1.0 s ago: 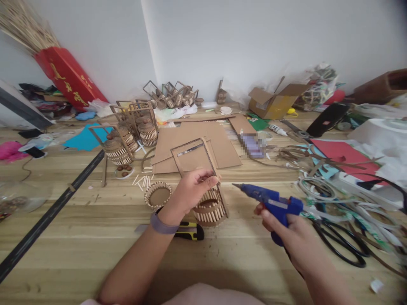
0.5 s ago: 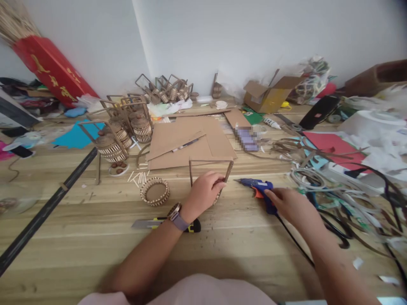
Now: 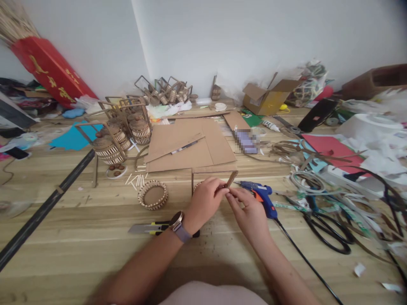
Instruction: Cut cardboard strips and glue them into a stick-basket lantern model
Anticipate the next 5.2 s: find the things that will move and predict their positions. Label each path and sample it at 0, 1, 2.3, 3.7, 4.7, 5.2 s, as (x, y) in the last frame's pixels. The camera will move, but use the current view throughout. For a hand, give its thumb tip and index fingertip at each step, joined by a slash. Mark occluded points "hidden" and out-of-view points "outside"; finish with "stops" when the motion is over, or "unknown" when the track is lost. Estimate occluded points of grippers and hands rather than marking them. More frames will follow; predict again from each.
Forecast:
stick basket with cardboard handle: (200, 188) (202, 189) (205, 191) (214, 199) (206, 200) (205, 192)
left hand: (226, 189)/(229, 190) (226, 190)/(229, 193) (229, 192)/(233, 189) (207, 200)/(211, 194) (198, 159)/(205, 174) (193, 155)/(202, 167)
right hand: (228, 194)/(221, 192) (230, 192)/(226, 199) (233, 193)/(230, 201) (244, 186)/(247, 196) (233, 162)/(237, 176) (232, 152)/(235, 166)

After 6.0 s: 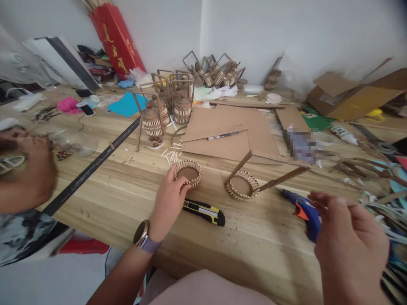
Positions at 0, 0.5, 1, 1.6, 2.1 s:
round stick basket tier: (188, 174) (250, 217) (263, 188) (251, 180) (250, 178)
left hand: (186, 184)/(188, 188) (242, 232)/(239, 221) (251, 165)/(252, 164) (252, 168)/(250, 169) (251, 167)/(249, 169)
right hand: (331, 196)/(317, 201) (262, 242)/(254, 238) (262, 210)/(259, 207) (245, 195)/(250, 199) (243, 192)/(249, 198)

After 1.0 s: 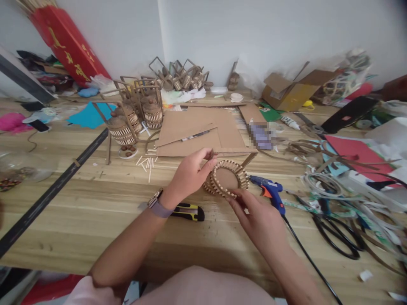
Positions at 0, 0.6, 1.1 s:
round stick basket tier: (230, 178) (222, 172) (221, 171)
right hand: (230, 197)/(229, 195) (218, 187)/(224, 190) (216, 184)/(223, 189)

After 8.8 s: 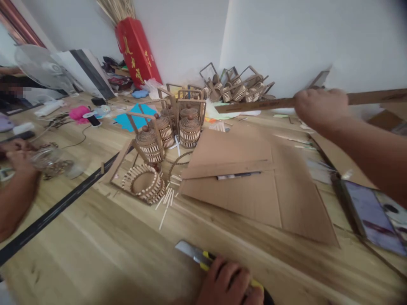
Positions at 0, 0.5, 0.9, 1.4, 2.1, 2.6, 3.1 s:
wide printed cardboard strip: (318, 101) (328, 281) outside outside outside outside outside
left hand: (255, 302)/(256, 294) outside outside outside/(236, 295) outside outside outside
right hand: (301, 100)/(300, 103) (354, 297)/(332, 285) outside outside outside outside outside

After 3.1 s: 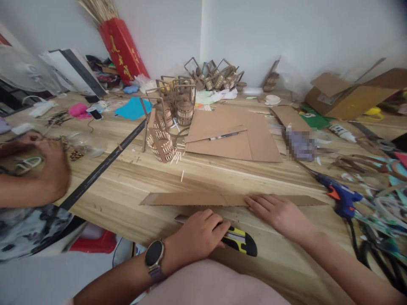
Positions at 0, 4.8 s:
wide printed cardboard strip: (229, 200) (234, 213)
left hand: (223, 249)/(228, 224) (211, 220)/(219, 204)
right hand: (254, 207)/(244, 200) (253, 233)/(252, 213)

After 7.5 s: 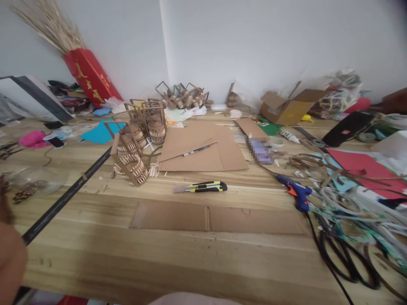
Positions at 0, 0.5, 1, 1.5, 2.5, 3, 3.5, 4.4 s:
narrow cardboard strip: (187, 150) (187, 150) (187, 150) (189, 151) (214, 155) (228, 216) (228, 217) (238, 217)

